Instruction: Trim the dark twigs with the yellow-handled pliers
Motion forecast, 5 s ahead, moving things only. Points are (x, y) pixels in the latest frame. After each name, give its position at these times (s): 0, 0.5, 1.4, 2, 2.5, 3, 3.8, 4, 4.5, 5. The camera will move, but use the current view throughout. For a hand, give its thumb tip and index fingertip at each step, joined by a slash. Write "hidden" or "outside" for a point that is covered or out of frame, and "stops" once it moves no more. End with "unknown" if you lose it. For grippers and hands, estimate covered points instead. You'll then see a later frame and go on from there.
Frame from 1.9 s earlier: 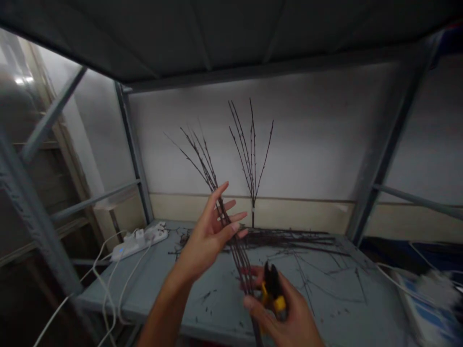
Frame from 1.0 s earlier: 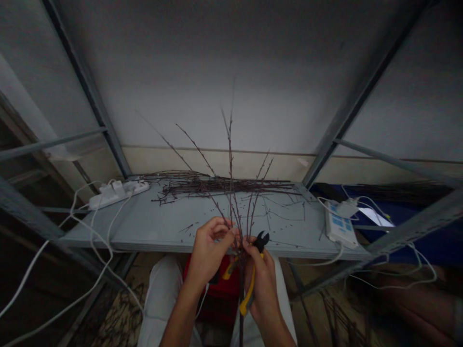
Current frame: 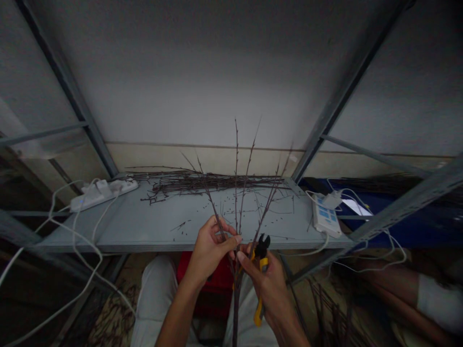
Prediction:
bunch of dark twigs: (237, 253) (234, 247) (225, 230) (226, 240) (224, 225) (230, 221) (222, 214) (222, 212) (223, 205) (229, 192)
yellow-handled pliers: (260, 264) (258, 265) (256, 267) (255, 268) (281, 261) (308, 254) (254, 204) (258, 201) (251, 169) (256, 169)
left hand: (242, 236)/(228, 231) (233, 225)/(225, 225) (219, 209)/(224, 213) (216, 207)/(221, 210) (226, 209)/(230, 207) (233, 213)/(235, 207) (228, 213)/(234, 216) (226, 211)/(230, 212) (229, 212)/(234, 212) (236, 192)/(242, 195)

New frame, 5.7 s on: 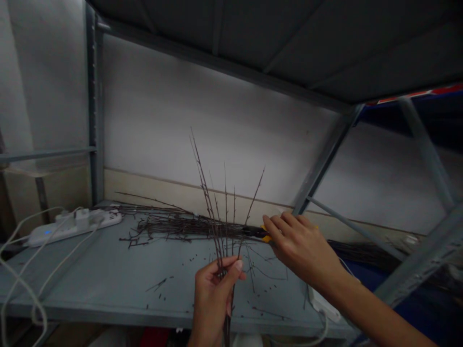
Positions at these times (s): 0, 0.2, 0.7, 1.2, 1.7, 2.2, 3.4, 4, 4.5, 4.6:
bunch of dark twigs: (227, 258) (227, 260) (243, 279) (250, 311) (249, 329) (251, 335) (240, 295) (238, 279) (237, 271) (236, 271)
yellow-handled pliers: (265, 235) (264, 244) (254, 243) (270, 250) (278, 251) (280, 254) (257, 269) (256, 246) (259, 236) (260, 236)
left hand: (240, 258)/(239, 258) (238, 257)/(238, 258) (244, 276)/(243, 261) (241, 296)/(239, 289) (252, 328)/(229, 306) (247, 336)/(232, 312) (248, 325)/(233, 306) (251, 327)/(234, 308) (249, 319)/(236, 306) (247, 301)/(238, 296)
right hand: (276, 233)/(264, 222) (268, 245)/(264, 243) (242, 248)/(241, 245) (256, 251)/(256, 252) (263, 249)/(263, 251) (265, 251)/(265, 251) (242, 274)/(245, 269) (243, 249)/(245, 246) (246, 237)/(248, 236) (247, 237)/(248, 236)

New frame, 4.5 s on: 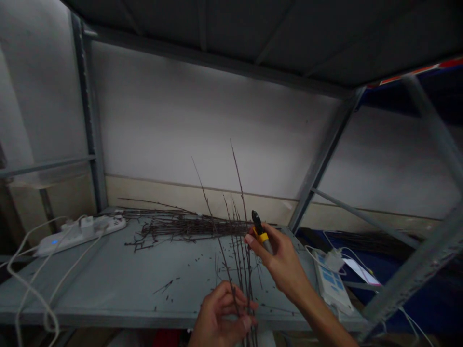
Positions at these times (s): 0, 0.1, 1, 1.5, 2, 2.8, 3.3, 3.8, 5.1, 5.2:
bunch of dark twigs: (241, 270) (240, 271) (242, 257) (240, 256) (237, 252) (246, 228) (246, 233) (243, 231) (252, 222) (253, 222)
yellow-handled pliers: (261, 233) (262, 233) (265, 237) (270, 238) (278, 226) (277, 212) (291, 210) (276, 221) (308, 193) (308, 194)
left hand: (255, 319)/(242, 306) (252, 300)/(243, 296) (252, 254)/(252, 251) (250, 256)/(250, 257) (247, 253)/(247, 254) (255, 223)/(258, 220) (257, 228)/(259, 229) (253, 227)/(255, 228) (267, 214)/(264, 217) (270, 216)/(266, 218)
right hand: (248, 236)/(250, 234) (248, 235)/(250, 234) (253, 242)/(253, 238) (276, 238)/(260, 223) (265, 225)/(262, 222) (264, 214)/(261, 208) (305, 215)/(283, 196) (288, 225)/(275, 213) (305, 197)/(304, 178) (305, 198)/(304, 180)

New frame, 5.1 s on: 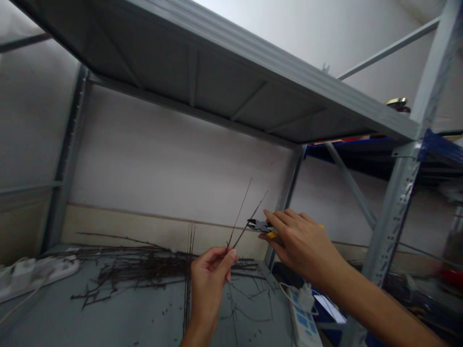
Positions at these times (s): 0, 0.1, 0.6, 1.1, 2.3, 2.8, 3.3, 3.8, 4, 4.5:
bunch of dark twigs: (223, 258) (224, 259) (216, 259) (216, 269) (216, 268) (219, 267) (218, 268) (217, 266) (216, 265) (212, 266)
yellow-handled pliers: (268, 229) (267, 230) (266, 235) (250, 252) (260, 256) (257, 255) (252, 252) (250, 250) (248, 248) (255, 242)
left hand: (235, 250)/(234, 252) (237, 252)/(235, 254) (229, 246)/(231, 249) (229, 254)/(233, 251) (231, 256)/(230, 256) (231, 258)/(230, 260) (232, 260)/(231, 261) (231, 260)/(230, 262) (229, 259)/(228, 259) (223, 259)/(223, 262)
right hand: (265, 233)/(265, 216) (266, 234)/(264, 218) (260, 240)/(259, 231) (249, 256)/(253, 249) (248, 254)/(249, 256) (247, 255)/(247, 256) (241, 254)/(246, 262) (241, 248)/(240, 247) (238, 248)/(243, 254) (242, 237)/(247, 250)

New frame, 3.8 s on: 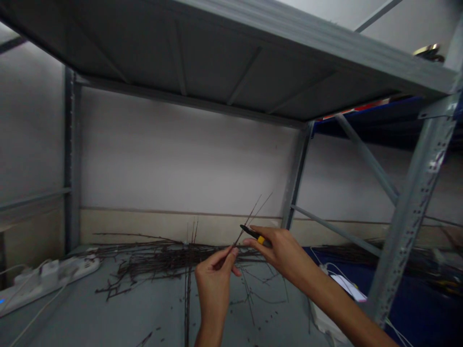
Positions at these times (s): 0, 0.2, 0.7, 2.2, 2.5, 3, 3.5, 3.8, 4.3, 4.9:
bunch of dark twigs: (224, 256) (224, 255) (220, 256) (224, 255) (225, 256) (203, 258) (192, 266) (196, 267) (212, 242) (218, 241)
yellow-handled pliers: (258, 237) (256, 236) (262, 229) (267, 211) (266, 209) (263, 221) (210, 259) (214, 257) (241, 261) (245, 263)
left hand: (238, 249)/(238, 251) (236, 248)/(236, 248) (230, 249)/(232, 251) (232, 253)/(232, 254) (231, 252)/(232, 254) (213, 246)/(216, 250) (182, 257)/(190, 251) (180, 265)/(190, 260) (196, 212)/(195, 221) (229, 223)/(210, 228)
right hand: (248, 237)/(248, 235) (245, 237)/(252, 242) (248, 225)/(255, 238) (255, 209)/(266, 226) (252, 208)/(269, 226) (245, 220)/(254, 235) (192, 264)/(199, 262) (198, 258)/(202, 261) (220, 258)/(222, 267) (225, 263)/(229, 261)

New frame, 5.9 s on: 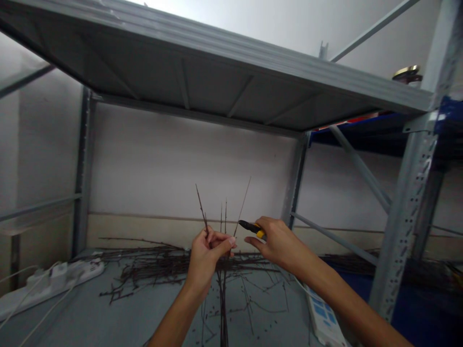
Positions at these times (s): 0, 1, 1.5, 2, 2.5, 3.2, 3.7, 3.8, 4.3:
bunch of dark twigs: (219, 251) (215, 256) (214, 232) (220, 230) (229, 236) (219, 245) (215, 245) (213, 243) (216, 230)
yellow-handled pliers: (257, 230) (241, 229) (238, 230) (266, 212) (265, 200) (261, 199) (237, 226) (239, 222) (247, 224)
left hand: (234, 239)/(216, 243) (222, 247)/(200, 255) (217, 216)/(214, 217) (231, 220)/(228, 223) (242, 227)/(238, 229) (232, 228)/(228, 231) (212, 223)/(213, 228) (209, 219)/(211, 227) (227, 219)/(222, 223)
right hand: (248, 237)/(254, 236) (224, 225)/(236, 237) (216, 229)/(229, 235) (245, 218)/(255, 211) (250, 208)/(262, 207) (246, 201)/(257, 211) (220, 224)/(227, 229) (220, 221)/(228, 224) (226, 224)/(237, 229)

